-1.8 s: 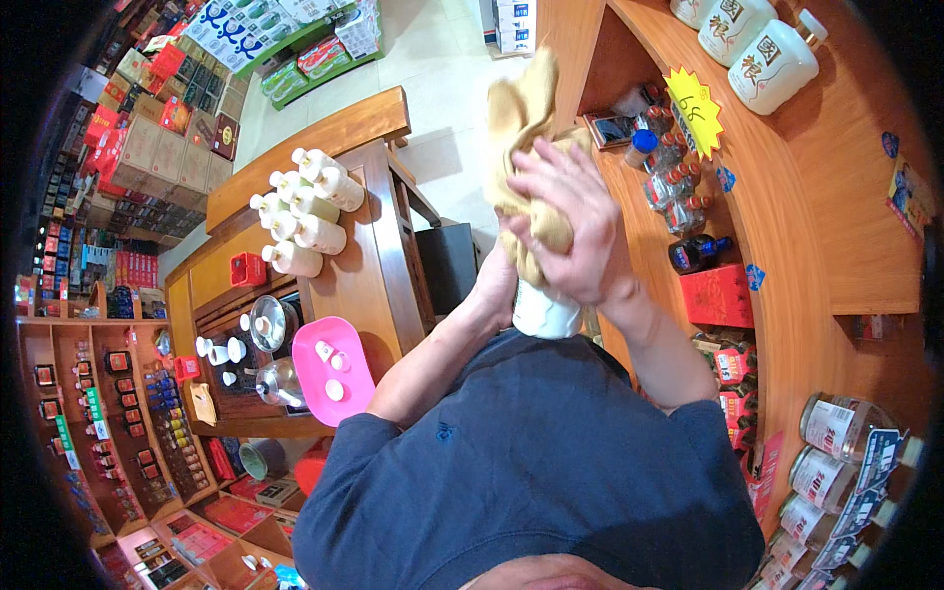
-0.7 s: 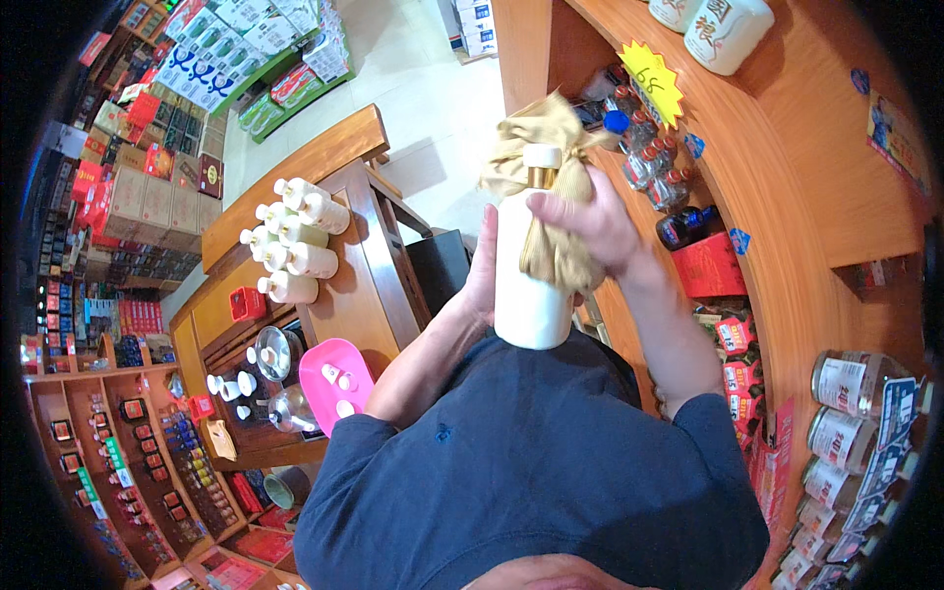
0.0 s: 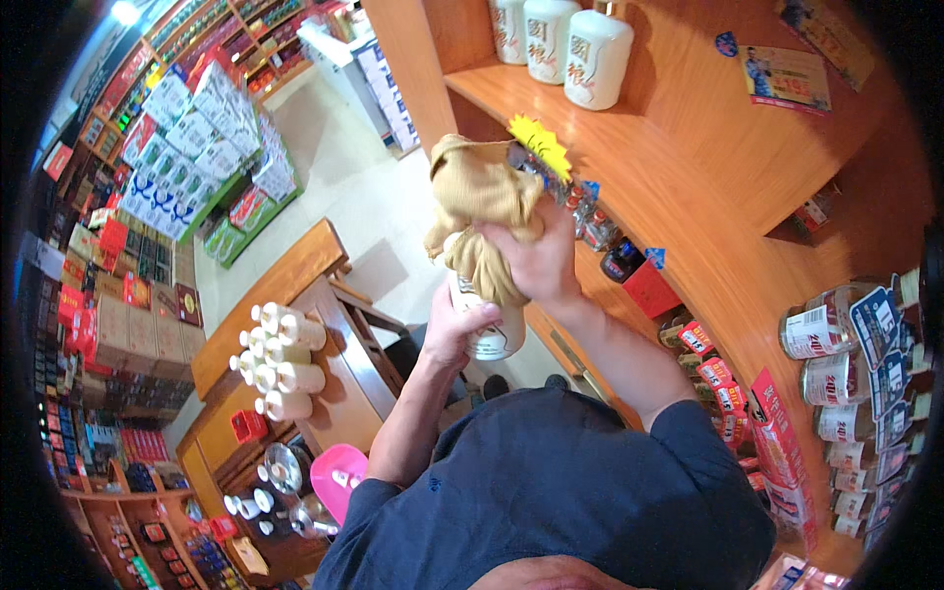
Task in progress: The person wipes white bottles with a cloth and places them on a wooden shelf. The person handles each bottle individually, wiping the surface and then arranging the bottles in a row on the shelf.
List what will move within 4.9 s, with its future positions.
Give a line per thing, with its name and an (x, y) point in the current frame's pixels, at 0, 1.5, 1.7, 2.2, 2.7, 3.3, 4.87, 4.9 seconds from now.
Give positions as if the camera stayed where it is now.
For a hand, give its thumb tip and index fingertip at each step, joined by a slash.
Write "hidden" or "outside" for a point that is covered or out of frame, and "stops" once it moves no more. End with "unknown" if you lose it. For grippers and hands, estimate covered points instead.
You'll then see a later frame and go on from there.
yellow cloth: (479, 206) (654, 269) (653, 270) (654, 270) (617, 304) (465, 338) (438, 306) (441, 301)
white bottle with gold neck: (487, 302) (659, 96) (657, 85) (652, 79) (639, 87) stops
white bottle with gold neck: (302, 378) (302, 378) (302, 378) (302, 378) (302, 378) (302, 378) (448, 323) (446, 310)
left hand: (497, 305)/(490, 268) (665, 142)/(622, 70) (657, 127)/(616, 60) (647, 115)/(615, 68) (545, 287)/(535, 273) (364, 360)/(356, 380) (471, 354)/(444, 298) (474, 349)/(446, 295)
right hand: (479, 230)/(487, 200) (640, 297)/(667, 263) (640, 298)/(666, 264) (643, 297)/(663, 266) (605, 328)/(621, 283) (471, 294)/(458, 313) (404, 296)/(408, 290) (409, 288)/(413, 282)

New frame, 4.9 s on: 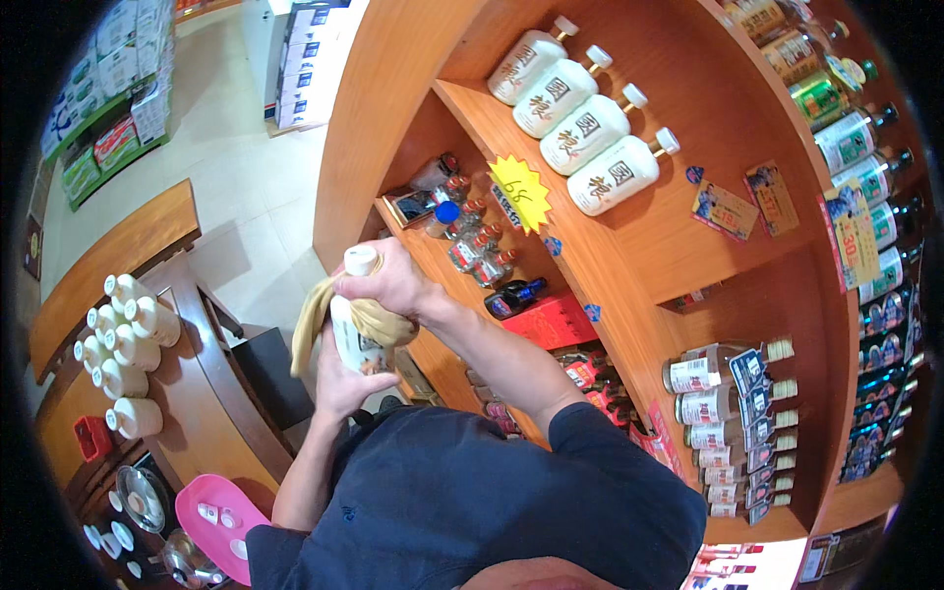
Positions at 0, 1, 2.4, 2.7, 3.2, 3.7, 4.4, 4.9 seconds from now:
yellow cloth: (369, 319) (383, 271) (359, 287) (386, 287) (428, 356) (430, 308) (467, 370) (483, 378)
white bottle with gold neck: (358, 327) (407, 329) (422, 346) (408, 325) (390, 307) (422, 354) (638, 231) (650, 235)
left hand: (392, 374)/(352, 309) (419, 362)/(421, 314) (366, 333)/(458, 319) (400, 313)/(381, 272) (338, 273)/(390, 266) (406, 316)/(419, 308) (640, 262)/(627, 195) (647, 259)/(652, 198)
right hand: (335, 298)/(335, 290) (405, 267)/(379, 224) (420, 228)/(388, 224) (377, 246)/(379, 221) (395, 352)/(432, 265) (410, 257)/(403, 260) (473, 324)/(464, 324) (495, 338)/(484, 339)

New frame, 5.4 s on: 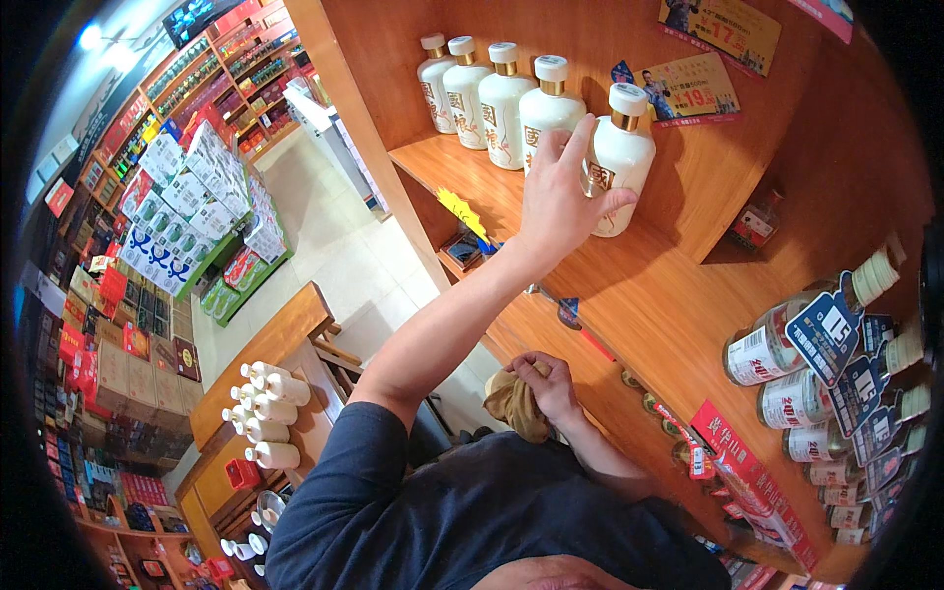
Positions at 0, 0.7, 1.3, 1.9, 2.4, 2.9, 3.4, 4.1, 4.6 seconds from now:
yellow cloth: (516, 403) (509, 378) (451, 388) (364, 352) (381, 381) (418, 312) (403, 312) (362, 323) (377, 340)
white bottle with gold neck: (618, 170) (539, 188) stops
white bottle with gold neck: (274, 456) (274, 456) (268, 456) (290, 429) (362, 413) (381, 388) (372, 380) (388, 432) (375, 446)
left hand: (636, 201)/(589, 120) (458, 261)/(420, 234) (292, 439)/(280, 475) (339, 407)/(324, 422) (447, 395)/(417, 363) (464, 380)/(428, 352) (454, 369)/(420, 338) (455, 381)/(442, 354) (441, 387)/(421, 354)
right hand: (516, 363)/(511, 366) (527, 343)/(504, 341) (448, 360)/(442, 370) (377, 335)/(369, 329) (390, 392)/(378, 364) (427, 308)/(417, 297) (416, 302)/(410, 286) (392, 354)/(385, 331) (406, 345)/(388, 321)

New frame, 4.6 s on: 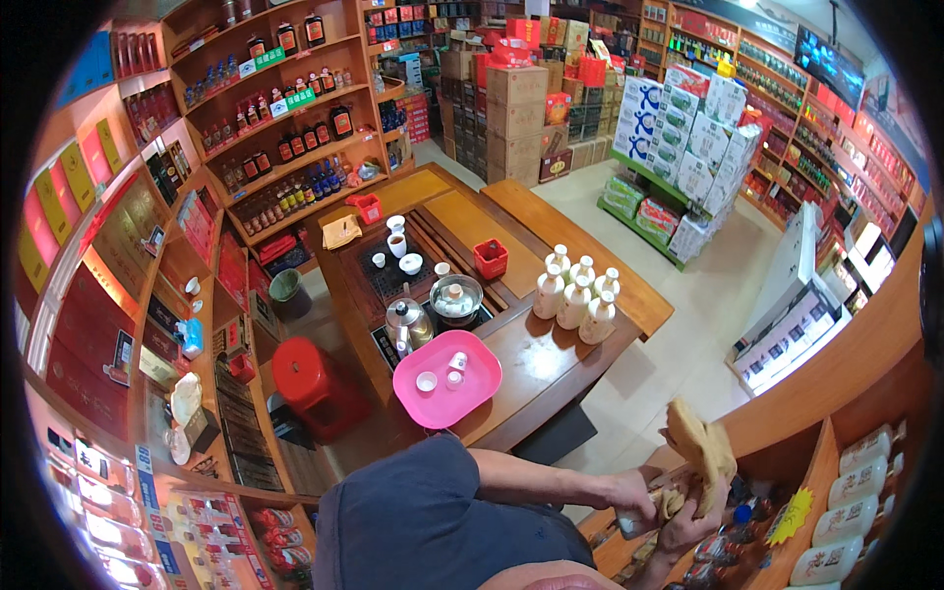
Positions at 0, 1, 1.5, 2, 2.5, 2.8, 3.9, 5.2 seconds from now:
yellow cloth: (699, 460) (718, 512) (722, 500) (729, 511) (717, 531) (735, 505) outside outside
white bottle with gold neck: (646, 510) (681, 535) (686, 522) (696, 518) (697, 513) (701, 512) (717, 578) hidden
left hand: (652, 521)/(673, 491) (647, 549)/(679, 523) (655, 531)/(679, 517) (694, 485)/(695, 500) (692, 484)/(693, 528) (692, 493)/(688, 494) (735, 547)/(734, 558) unknown
right hand: (697, 491)/(715, 469) (761, 502)/(741, 486) (729, 513)/(729, 499) (718, 506)/(718, 500) (734, 515)/(730, 488) (740, 485)/(742, 480) outside/(775, 583) outside

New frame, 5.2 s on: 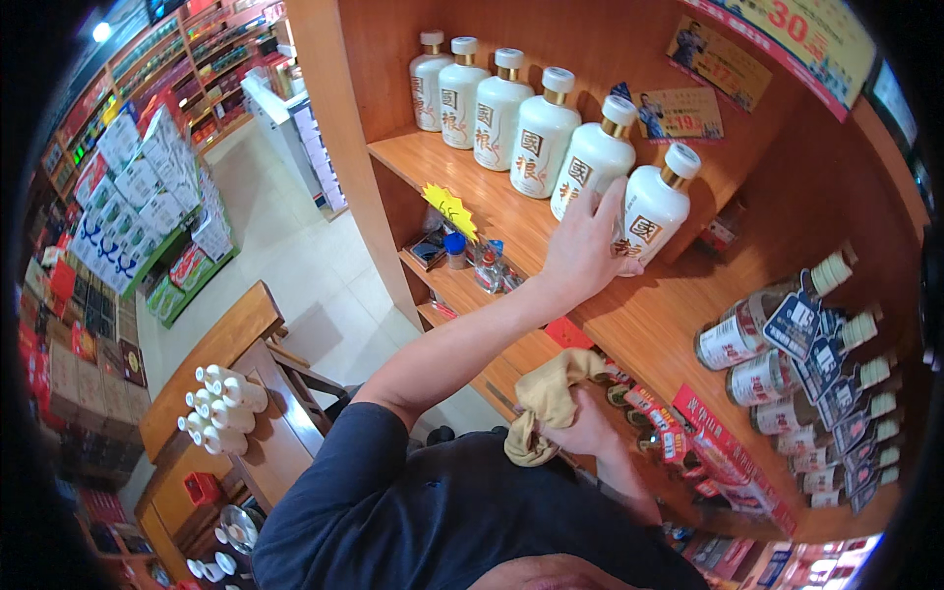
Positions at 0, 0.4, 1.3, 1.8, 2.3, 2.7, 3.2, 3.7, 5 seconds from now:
yellow cloth: (549, 401) (531, 403) (441, 380) (405, 395) (401, 371) (304, 369) (421, 339) (450, 283) (520, 278)
white bottle with gold neck: (226, 440) (226, 440) (226, 440) (225, 447) (259, 446) (329, 387) (435, 411) (443, 375) (483, 351)
left hand: (634, 268)/(618, 183) (637, 258)/(617, 181) (251, 442)/(236, 467) (238, 437)/(225, 446) (272, 433)/(263, 453) (360, 380)/(332, 362) (418, 426)/(429, 362) (446, 408)/(461, 353) (493, 408)/(481, 328)
right hand: (531, 424)/(529, 401) (523, 411)/(523, 393) (438, 351)/(428, 352) (411, 407)/(417, 398) (389, 373)/(397, 339) (331, 401)/(330, 323) (407, 366)/(379, 331) (439, 308)/(423, 270) (505, 243)/(501, 226)

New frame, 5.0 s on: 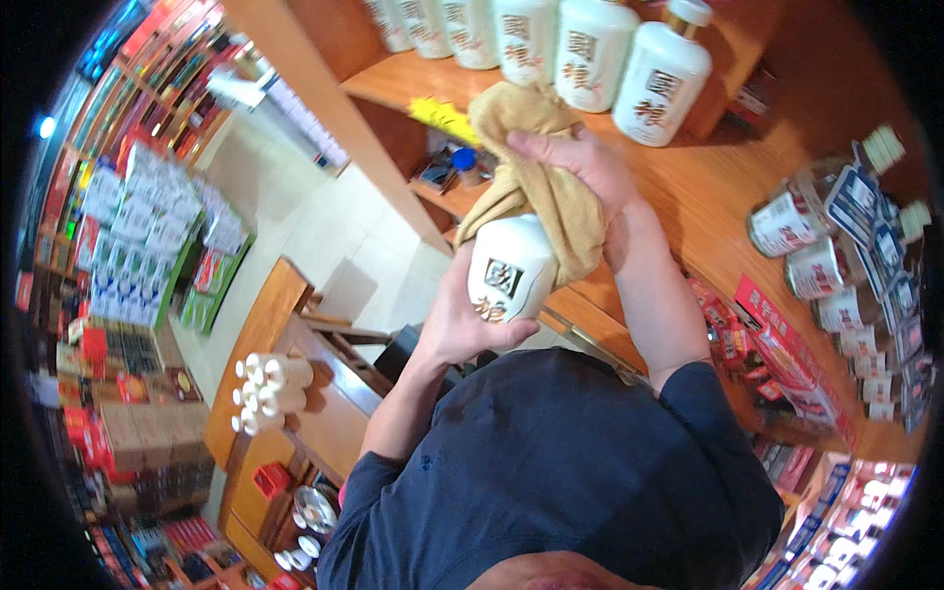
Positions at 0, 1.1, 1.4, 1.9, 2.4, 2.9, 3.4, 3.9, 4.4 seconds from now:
yellow cloth: (538, 174) (603, 322) (605, 324) (596, 334) (572, 329) (513, 315) (445, 329) (415, 287) (368, 328)
white bottle with gold neck: (512, 265) (746, 146) (747, 134) (737, 114) (730, 127) stops
white bottle with gold neck: (282, 398) (282, 398) (282, 398) (282, 398) (282, 398) (282, 398) (279, 402) (293, 412) (352, 330)
left hand: (536, 329)/(507, 240) (732, 212)/(719, 123) (740, 199)/(709, 129) (734, 183)/(673, 152) (599, 198)/(566, 199) (352, 353)/(344, 362) (307, 386)/(286, 409) (322, 389)/(312, 412) (399, 315)/(365, 309)
right hand: (510, 135)/(502, 121) (600, 311)/(595, 293) (595, 312)/(590, 301) (583, 320)/(587, 297) (560, 310)/(551, 307) (499, 310)/(494, 303) (437, 303)/(438, 307) (409, 242)/(394, 263) (370, 352)/(348, 279)

